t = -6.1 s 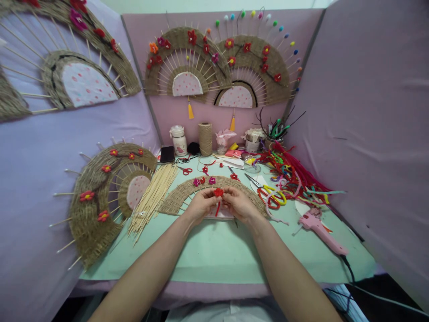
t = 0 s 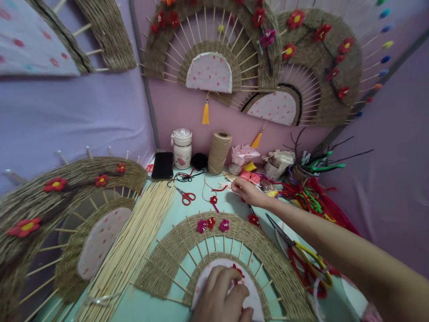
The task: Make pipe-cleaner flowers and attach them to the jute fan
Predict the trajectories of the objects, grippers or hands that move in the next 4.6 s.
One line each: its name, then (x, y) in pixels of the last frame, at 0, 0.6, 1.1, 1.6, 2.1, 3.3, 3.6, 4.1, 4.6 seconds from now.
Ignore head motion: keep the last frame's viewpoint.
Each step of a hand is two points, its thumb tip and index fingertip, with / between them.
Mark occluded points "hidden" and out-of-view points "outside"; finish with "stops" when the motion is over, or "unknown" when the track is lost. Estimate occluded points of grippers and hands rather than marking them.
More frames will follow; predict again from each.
small pearl bead: hidden (236, 271) (247, 288) (247, 287) (246, 286) (246, 286) (246, 291) (252, 297) outside
left hand: (241, 300)/(247, 297) (240, 287)/(240, 273) (252, 301)/(244, 292) (249, 292)/(239, 277) (247, 295)/(242, 284) (252, 300)/(247, 290) (255, 304)/(247, 292) (261, 318)/(251, 303) outside
right hand: (233, 189)/(234, 192) (242, 276)/(241, 272) (254, 286)/(246, 271) (273, 282)/(264, 276) (253, 296)/(245, 291) (254, 296)/(246, 285) (254, 303)/(244, 289) (259, 296)/(246, 280) outside/(249, 309)

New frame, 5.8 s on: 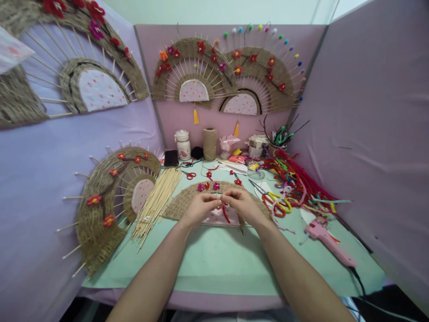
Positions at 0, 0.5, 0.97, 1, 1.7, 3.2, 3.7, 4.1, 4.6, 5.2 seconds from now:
red pipe-cleaner flower: (224, 207) (224, 207) (224, 207) (224, 207) (224, 207) (224, 207) (224, 207) (224, 207) (223, 205) (221, 190)
left hand: (223, 202)/(223, 202) (220, 196)/(220, 196) (216, 193)/(218, 192) (216, 193)/(218, 193) (219, 195)/(220, 194) (221, 199)/(225, 198) (220, 196)/(222, 197) (224, 200)/(224, 203) (226, 207)/(226, 196) (217, 197)/(221, 191)
right hand: (223, 197)/(222, 201) (221, 195)/(220, 195) (220, 196)/(216, 194) (219, 196)/(216, 194) (221, 196)/(218, 193) (223, 193)/(221, 195) (221, 199)/(219, 191) (225, 197)/(224, 199) (230, 190)/(229, 192) (231, 190)/(229, 193)

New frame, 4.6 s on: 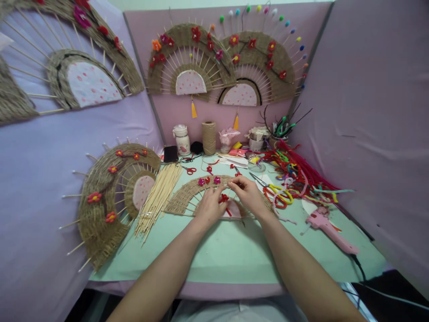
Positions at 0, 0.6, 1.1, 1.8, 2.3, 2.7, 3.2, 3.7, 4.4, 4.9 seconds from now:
red pipe-cleaner flower: (224, 199) (220, 184) (216, 182) (218, 187) (217, 187) (217, 189) (217, 194) stops
left hand: (227, 200)/(226, 189) (218, 191)/(222, 184) (215, 188)/(215, 185) (217, 188)/(218, 185) (218, 190)/(214, 184) (218, 190)/(218, 188) (221, 193)/(220, 195) (222, 195)/(221, 197) stops
right hand: (230, 183)/(229, 185) (231, 183)/(229, 186) (224, 188)/(222, 191) (221, 190)/(219, 191) (222, 191)/(219, 191) (221, 191)/(219, 192) (223, 191)/(222, 195) (222, 194)/(223, 198) (223, 192)/(223, 196) (221, 193)/(220, 196)

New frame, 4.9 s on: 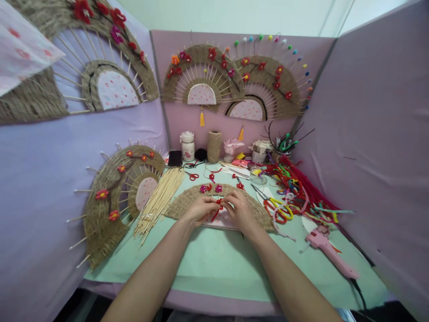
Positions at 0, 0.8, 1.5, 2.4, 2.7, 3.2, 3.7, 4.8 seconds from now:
red pipe-cleaner flower: (220, 203) (221, 199) (221, 195) (223, 199) (224, 199) (221, 194) (224, 198) (227, 205)
left hand: (223, 206)/(221, 206) (224, 202)/(221, 194) (223, 198)/(219, 193) (226, 200)/(220, 199) (227, 201)/(222, 200) (222, 196)/(218, 195) (223, 199)/(223, 198) (228, 202)/(224, 201)
right hand: (223, 202)/(222, 205) (226, 199)/(224, 202) (228, 197)/(225, 199) (229, 197)/(229, 202) (228, 197)/(231, 205) (230, 196)/(229, 200) (228, 198)/(226, 200) (229, 201)/(226, 190)

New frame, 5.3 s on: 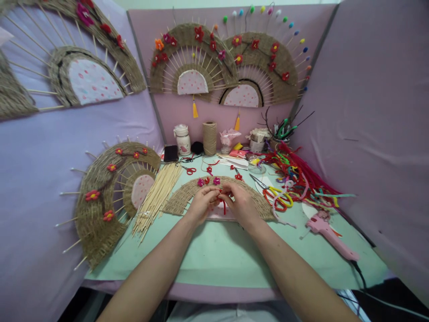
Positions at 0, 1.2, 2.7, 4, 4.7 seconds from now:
red pipe-cleaner flower: (223, 196) (221, 193) (219, 193) (216, 193) (215, 191)
right hand: (222, 194)/(220, 189) (223, 192)/(222, 187) (222, 192)/(222, 196) (221, 196)/(217, 200) (219, 193)/(216, 193)

